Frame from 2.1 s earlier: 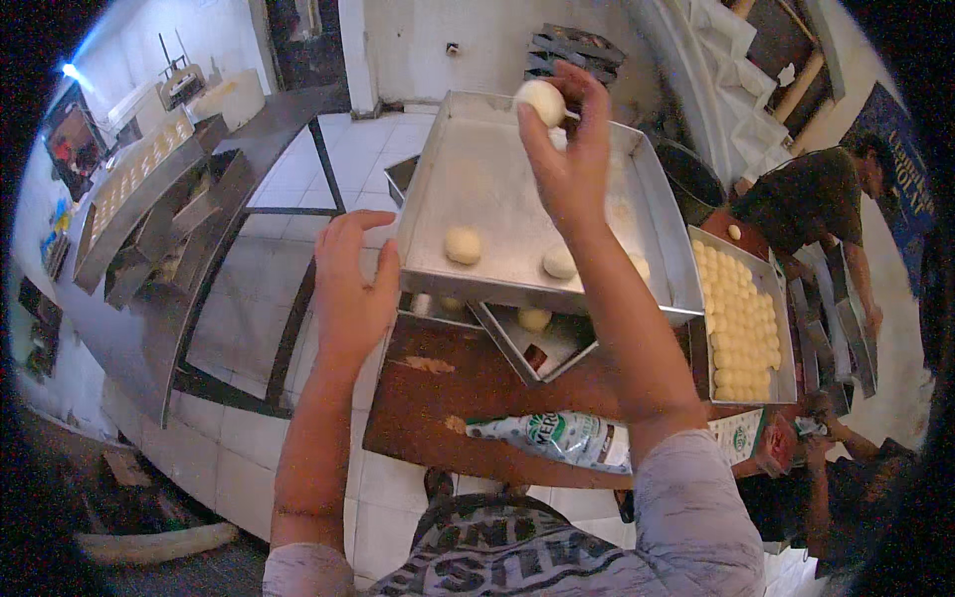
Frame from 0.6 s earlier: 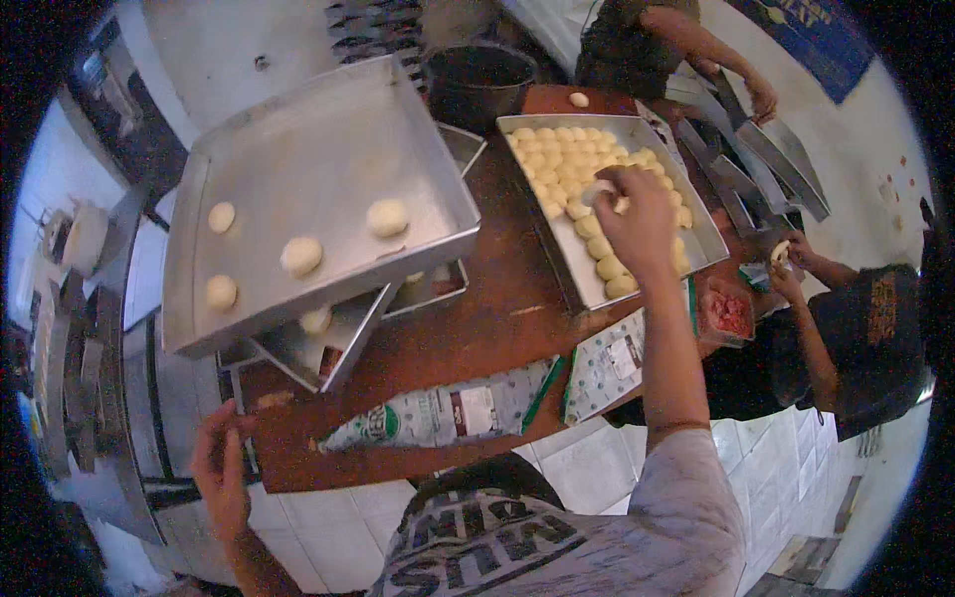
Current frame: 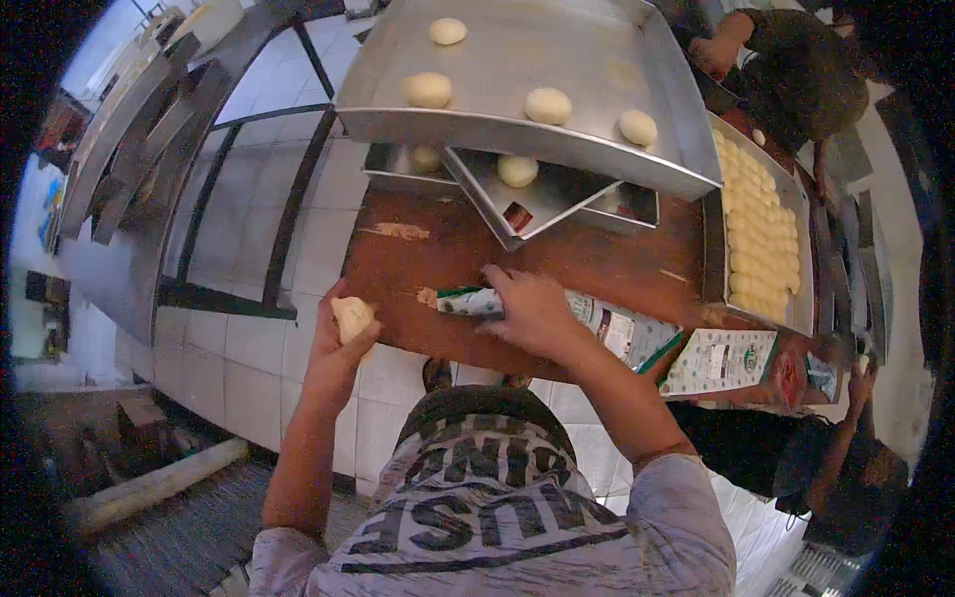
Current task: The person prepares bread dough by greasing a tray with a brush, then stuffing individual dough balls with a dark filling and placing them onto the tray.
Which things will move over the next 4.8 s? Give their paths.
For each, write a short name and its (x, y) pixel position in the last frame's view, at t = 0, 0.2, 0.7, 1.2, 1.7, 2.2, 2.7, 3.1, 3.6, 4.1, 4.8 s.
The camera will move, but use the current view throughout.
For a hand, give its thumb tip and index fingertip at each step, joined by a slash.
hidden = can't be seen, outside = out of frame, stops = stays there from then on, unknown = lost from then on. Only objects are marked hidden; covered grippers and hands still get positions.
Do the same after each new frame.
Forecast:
dough ball: (352, 318) (418, 301) (438, 303) (399, 292) (486, 310) (526, 319) (508, 347) (507, 308) (480, 286) (527, 38) (534, 35)
green and silver piping bag of dark filling: (575, 316) (570, 317) (569, 312) (574, 320) (624, 336) stops
left hand: (361, 309)/(368, 295) (421, 303)/(420, 284) (449, 321)/(448, 296) (408, 338)/(397, 280) (472, 287)/(494, 274) (513, 276)/(533, 292) (504, 276)/(534, 312) (433, 288)/(523, 232) (503, 277)/(475, 248) (392, 277)/(366, 253) (339, 228)/(314, 212)
right hand: (483, 326)/(496, 283) (498, 320)/(499, 289) (491, 312)/(497, 284) (487, 324)/(484, 279) (513, 348)/(503, 315) (548, 326)/(548, 305) (535, 353)/(529, 329) (528, 307)/(529, 299) (480, 318)/(454, 274) (522, 27)/outside (743, 200)/(745, 193)

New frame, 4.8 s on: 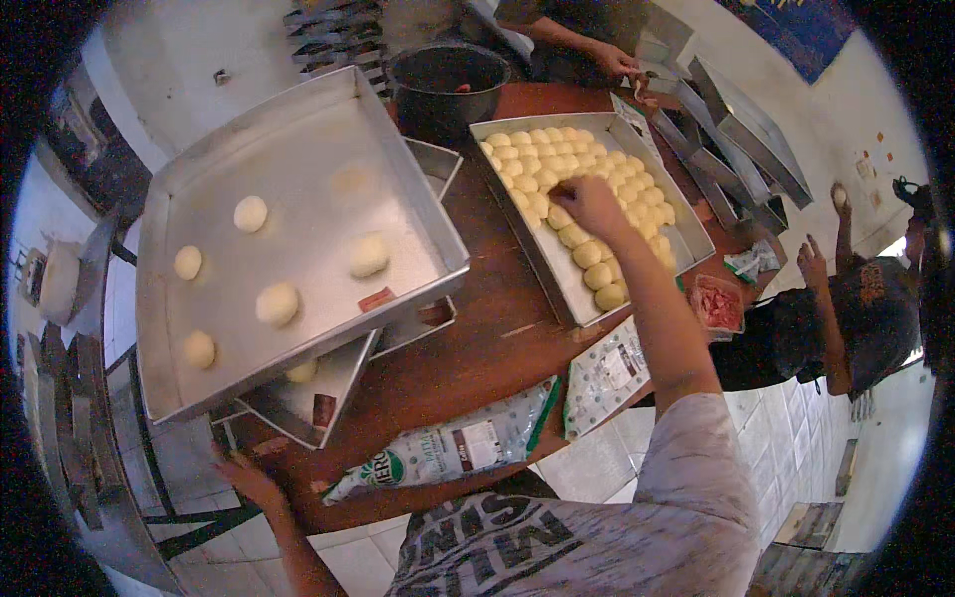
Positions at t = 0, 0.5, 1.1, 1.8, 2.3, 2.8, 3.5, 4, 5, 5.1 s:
dough ball: (561, 194) (595, 202) (272, 515) (368, 470) (354, 458) (351, 476) (382, 455) (370, 466) (355, 457) (349, 457)
green and silver piping bag of dark filling: (448, 448) (448, 448) (455, 430) (441, 437) (446, 427) (462, 462) stops
left hand: (240, 450)/(217, 445) (256, 475)/(245, 461) (268, 516)/(270, 503) (343, 484)/(342, 466) (359, 497)/(335, 465) (352, 540)/(304, 493) (341, 494)/(363, 473) (315, 479)/(351, 465) (367, 484)/(324, 451) (359, 473)/(326, 455)
right hand: (557, 195)/(556, 185) (571, 216)/(571, 188) (387, 478)/(374, 442) (381, 469)/(367, 448) (383, 463)/(370, 436) (349, 522)/(312, 488) (371, 494)/(352, 473) (360, 503)/(351, 487) (351, 495)/(333, 471) (353, 494)/(331, 465)

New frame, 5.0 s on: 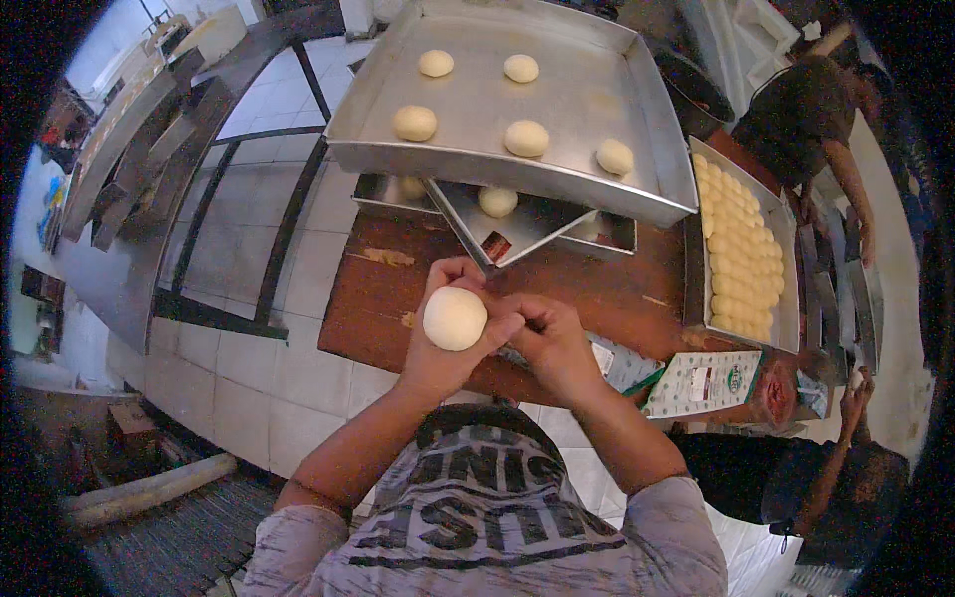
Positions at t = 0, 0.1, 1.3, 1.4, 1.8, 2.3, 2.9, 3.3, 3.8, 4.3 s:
dough ball: (455, 318) (445, 316) (607, 93) stops
dough ball: hidden hidden hidden hidden (692, 225) (596, 336) (386, 335) (424, 328) (439, 317) (445, 328)
green and silver piping bag of dark filling: (604, 360) (604, 360) (604, 360) (604, 360) (604, 360) (604, 360) (556, 350) (557, 345) (563, 340) (600, 357)
left hand: (514, 326)/(484, 275) (503, 314)/(475, 284) (393, 323)/(395, 309) (367, 320)/(368, 309) (433, 321)/(439, 312) (526, 377)/(524, 309) (389, 333)/(381, 314) (421, 333)/(426, 316) (439, 347)/(432, 302) (447, 355)/(429, 291)
right hand: (494, 326)/(487, 296) (492, 327)/(490, 289) (717, 116)/(717, 97) (743, 195)/(744, 187) (690, 228)/(696, 213) (635, 340)/(656, 268) (493, 341)/(489, 309) (489, 327)/(488, 300) (484, 325)/(490, 300) (466, 351)/(457, 299)

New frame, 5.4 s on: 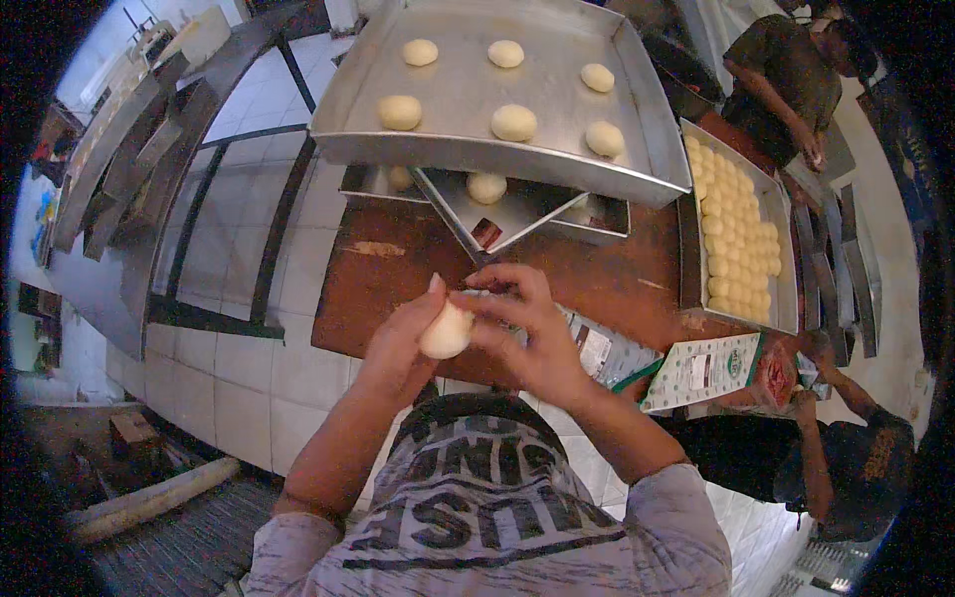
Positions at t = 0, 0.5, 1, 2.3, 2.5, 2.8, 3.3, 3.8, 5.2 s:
dough ball: (446, 330) (445, 315) (477, 320) (593, 42) stops
dough ball: hidden hidden hidden hidden hidden hidden (745, 261) (375, 352) (382, 304)
green and silver piping bag of dark filling: (589, 348) (589, 348) (589, 348) (589, 348) (589, 348) (589, 348) (589, 348) (589, 348) (564, 334)
left hand: (435, 288)/(462, 299) (420, 309)/(477, 248) (478, 308)/(458, 283) (370, 303)/(346, 283) (370, 294)/(350, 277) (339, 296)/(327, 281) (383, 304)/(377, 288) (374, 329)/(385, 328) (382, 356)/(376, 293)
right hand: (472, 334)/(463, 304) (470, 319)/(467, 316) (483, 336)/(454, 294) (639, 150)/(642, 137) (645, 216)/(644, 190) (706, 212)/(713, 209) (741, 268)/(748, 252) (492, 333)/(504, 288) (459, 334)/(457, 294)

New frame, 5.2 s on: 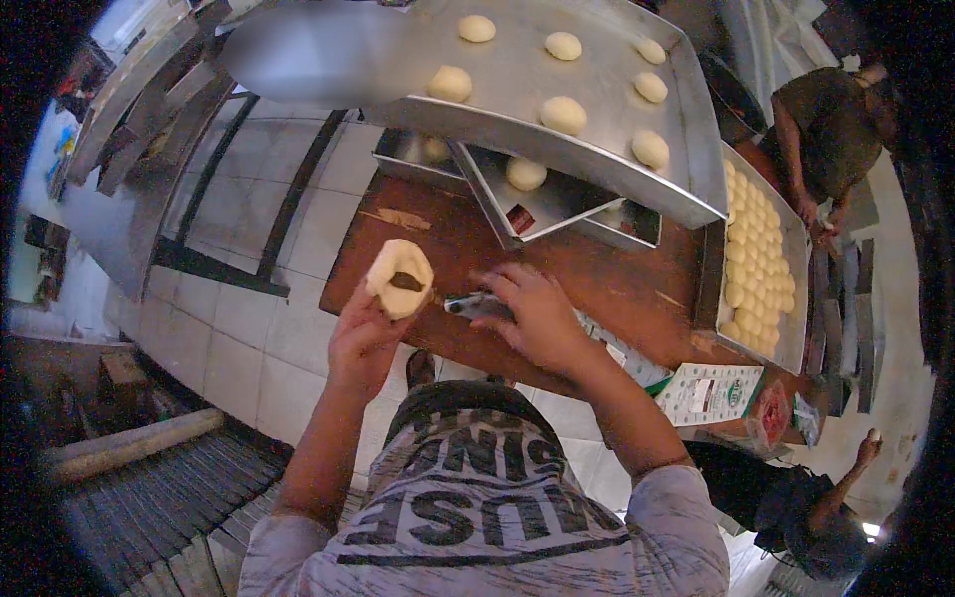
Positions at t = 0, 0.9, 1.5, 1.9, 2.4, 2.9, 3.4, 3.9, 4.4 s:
dough ball: (400, 278) (501, 321) (472, 336) (494, 327) (487, 302) outside (569, 14) stops
dough ball: hidden hidden hidden hidden hidden hidden hidden (740, 292) (496, 339)
green and silver piping bag of dark filling: (582, 336) (624, 358) stops
left hand: (394, 331)/(396, 266) (512, 311)/(519, 311) (481, 277)/(507, 320) (457, 283)/(530, 251) (510, 299)/(489, 266) (398, 282)/(382, 271) (382, 283)/(368, 264) (374, 266)/(364, 250) (481, 348)/(488, 312)
right hand: (475, 320)/(479, 278) (525, 330)/(528, 300) (513, 345)/(508, 318) (513, 328)/(519, 320) (492, 339)/(468, 293) outside (756, 38)/(757, 30) (733, 291)/(742, 280) (539, 352)/(544, 301)

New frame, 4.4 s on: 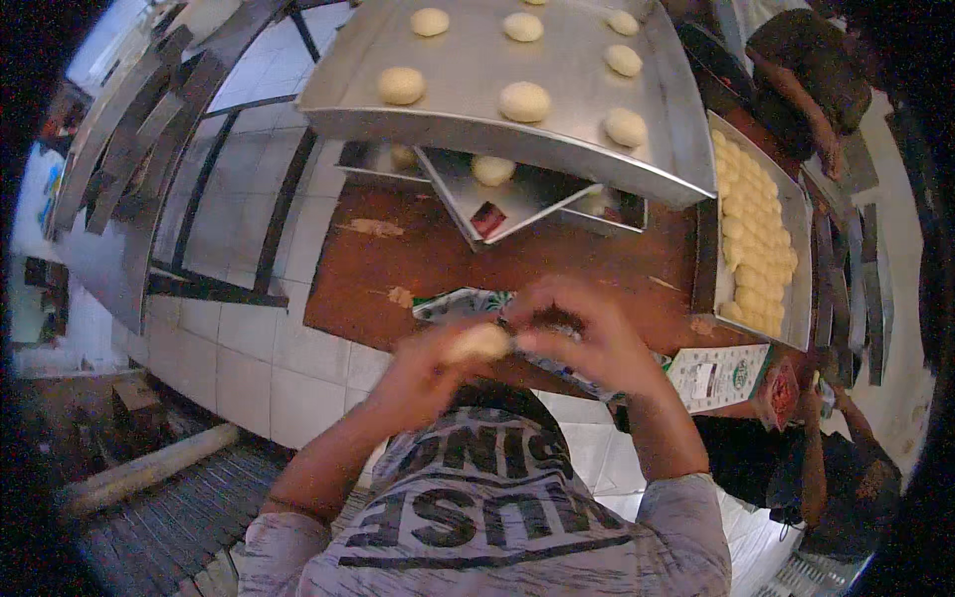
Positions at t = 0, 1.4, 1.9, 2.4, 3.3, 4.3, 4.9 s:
dough ball: (477, 345) (428, 289) (441, 305) (474, 318) (433, 359) outside outside
green and silver piping bag of dark filling: (540, 337) (556, 330) (566, 338) stops
left hand: (464, 354)/(468, 317) (420, 321)/(421, 278) (446, 338)/(421, 272) (476, 315)/(483, 301) (373, 248)/(479, 242) (382, 267)/(361, 250) (393, 268)/(374, 252)
right hand: (521, 355)/(523, 303) (473, 307)/(476, 287) (457, 325)/(449, 273) (493, 317)/(491, 287) (450, 379)/(454, 363) outside outside

